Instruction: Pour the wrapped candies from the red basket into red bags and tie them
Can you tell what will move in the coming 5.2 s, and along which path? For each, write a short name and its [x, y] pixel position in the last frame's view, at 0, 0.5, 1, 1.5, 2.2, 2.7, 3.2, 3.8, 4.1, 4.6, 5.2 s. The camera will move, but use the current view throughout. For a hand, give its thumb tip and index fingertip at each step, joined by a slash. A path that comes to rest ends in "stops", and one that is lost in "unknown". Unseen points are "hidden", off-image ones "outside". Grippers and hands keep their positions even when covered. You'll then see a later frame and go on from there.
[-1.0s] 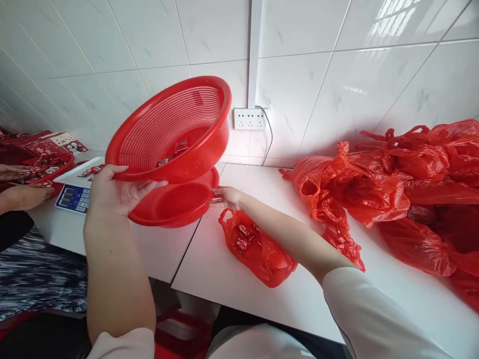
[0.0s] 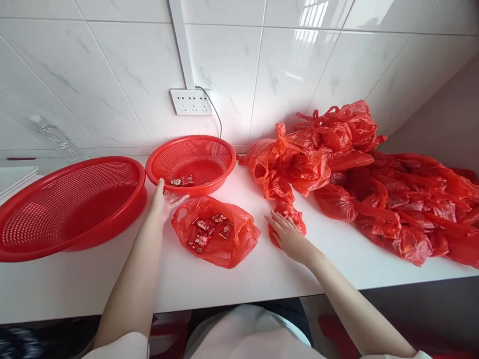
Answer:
red plastic bag: [216, 231] [217, 233] [211, 222] [216, 227] [224, 214] [222, 216] [229, 226] [235, 226] [235, 221] [228, 219] [233, 230]
red plastic bag: [288, 221] [293, 218] [299, 215] [307, 209] stops
left hand: [168, 180]/[174, 184] [188, 222]/[183, 227] [154, 205]/[153, 214] [238, 179]/[237, 180] [217, 179]/[227, 176] [217, 183]/[228, 181] [229, 190]/[239, 202] [225, 201]/[232, 188] [218, 200]/[226, 193] [198, 205]/[201, 193] [240, 238]/[239, 224]
right hand: [272, 231]/[264, 218] [277, 207]/[268, 194] [277, 176]/[276, 181] [226, 180]/[209, 174] [251, 179]/[256, 175] [256, 229]/[257, 235] [236, 193]/[226, 196] [235, 207]/[241, 208] [249, 190]/[247, 186] [274, 193]/[264, 182] [235, 229]/[230, 211]

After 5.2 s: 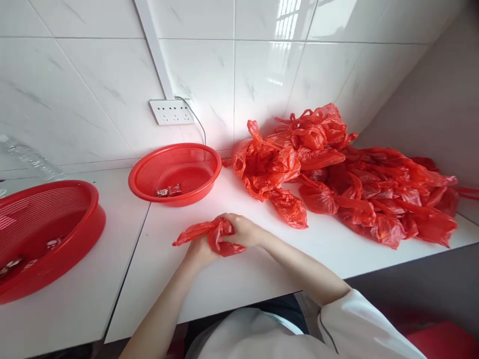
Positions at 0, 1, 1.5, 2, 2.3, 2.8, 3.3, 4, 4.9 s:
red plastic bag: [221, 237] [402, 151] [382, 167] [370, 175] hidden hidden hidden hidden hidden
red plastic bag: [289, 207] [289, 207] [289, 207] [289, 207] [285, 210] [255, 217] [219, 210] [226, 223] [223, 261]
left hand: [229, 244]/[228, 230] [222, 237]/[225, 237] [218, 240]/[222, 240] [155, 223]/[159, 223] [181, 220]/[183, 222] [234, 228]/[236, 221] unknown
right hand: [224, 236]/[218, 217] [392, 150]/[425, 137] [369, 169]/[381, 161] [349, 174]/[356, 166] [284, 188]/[285, 184] [266, 216]/[263, 212] [238, 214]/[238, 219] [259, 200]/[256, 204] [294, 222]/[291, 230]

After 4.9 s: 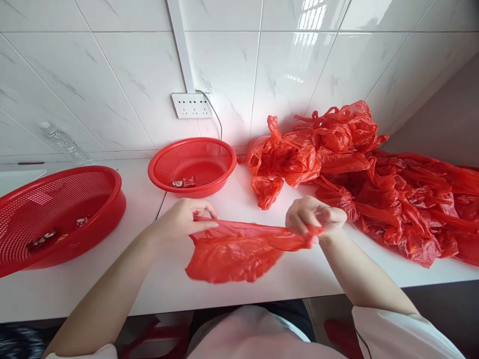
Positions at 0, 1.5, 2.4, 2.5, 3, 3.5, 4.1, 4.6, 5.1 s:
red perforated plastic basket: [57, 217] [57, 217] [57, 217] [57, 217] [57, 217] [57, 217] [25, 223] [27, 214] hidden
red perforated plastic basket: [192, 167] [192, 167] [190, 153] [191, 145] [209, 148] [183, 176] [193, 137] [188, 157] [144, 177]
red plastic bag: [239, 250] [218, 223] [206, 223] [207, 222] [207, 222] [205, 230] [205, 220] stops
left hand: [219, 224]/[214, 225] [204, 216]/[202, 218] [184, 226]/[186, 209] [186, 226]/[188, 204] [192, 216]/[191, 195] [186, 207]/[188, 204] [70, 241]/[87, 243] [71, 239]/[58, 236] unknown
right hand: [316, 219]/[311, 229] [242, 225]/[235, 223] [234, 163]/[231, 164] [240, 160]/[237, 161] [261, 177]/[257, 175] [264, 195]/[262, 194] [245, 171]/[240, 171] [237, 173]/[231, 172] [190, 178]/[186, 180]

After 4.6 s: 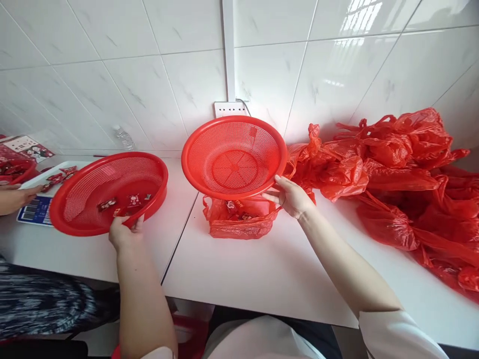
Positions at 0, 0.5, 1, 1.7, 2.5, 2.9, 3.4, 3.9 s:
red perforated plastic basket: [110, 193] hidden hidden [212, 168] [216, 164] stops
red perforated plastic basket: [234, 158] [194, 173] [119, 201] [124, 199] stops
red plastic bag: [239, 218] [239, 218] [239, 218] [239, 218] [262, 202] [272, 213] [266, 218] [277, 215]
right hand: [275, 176]/[268, 175] [227, 177]/[223, 179] [165, 218]/[166, 219] [287, 213]/[282, 210] [306, 163]/[305, 160] [284, 174]/[269, 170] [292, 215]/[293, 219] [276, 179]/[264, 187]

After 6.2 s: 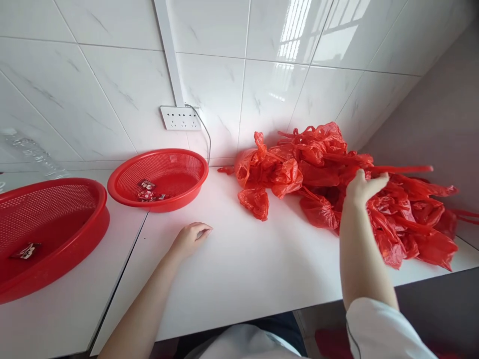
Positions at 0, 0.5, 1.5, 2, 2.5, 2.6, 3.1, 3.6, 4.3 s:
red perforated plastic basket: [159, 179] [159, 179] [159, 179] [159, 179] [159, 179] [159, 179] [159, 179] [159, 179] [186, 151]
red plastic bag: [254, 202] [233, 211] [214, 248] [212, 248] [207, 244] [220, 230] [224, 231] [204, 232] [210, 231]
left hand: [210, 230]/[214, 231] [214, 224]/[207, 214] [170, 212]/[183, 232] [211, 253]/[204, 248] [223, 251]/[213, 243] [215, 240]/[209, 244] [213, 243]/[212, 248] [143, 202]/[154, 220] [171, 208]/[174, 200]
right hand: [361, 165]/[373, 151] [241, 220]/[241, 209] [256, 219]/[248, 240] [228, 235]/[236, 235] [235, 230]/[226, 231] [248, 212]/[238, 208] [225, 237]/[220, 242] [221, 231]/[212, 227] [221, 192]/[221, 191]

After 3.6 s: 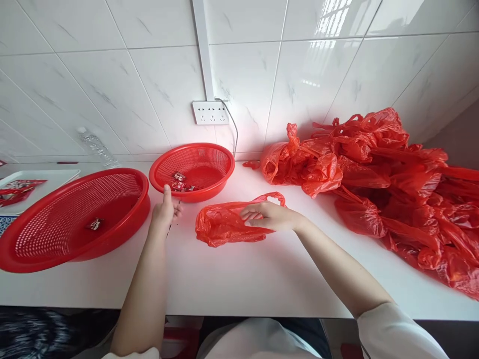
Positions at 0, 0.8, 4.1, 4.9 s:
red perforated plastic basket: [192, 172] [218, 143] [79, 226] [79, 226]
red perforated plastic basket: [76, 218] [76, 218] [223, 133] [202, 171]
red plastic bag: [232, 222] [237, 222] [237, 222] [244, 215]
left hand: [178, 190]/[187, 207] [202, 197]/[204, 189] [151, 157]/[163, 152] [181, 189]/[182, 188]
right hand: [249, 224]/[239, 218] [250, 185]/[249, 184] [211, 195]/[196, 198] [279, 208]/[277, 195]

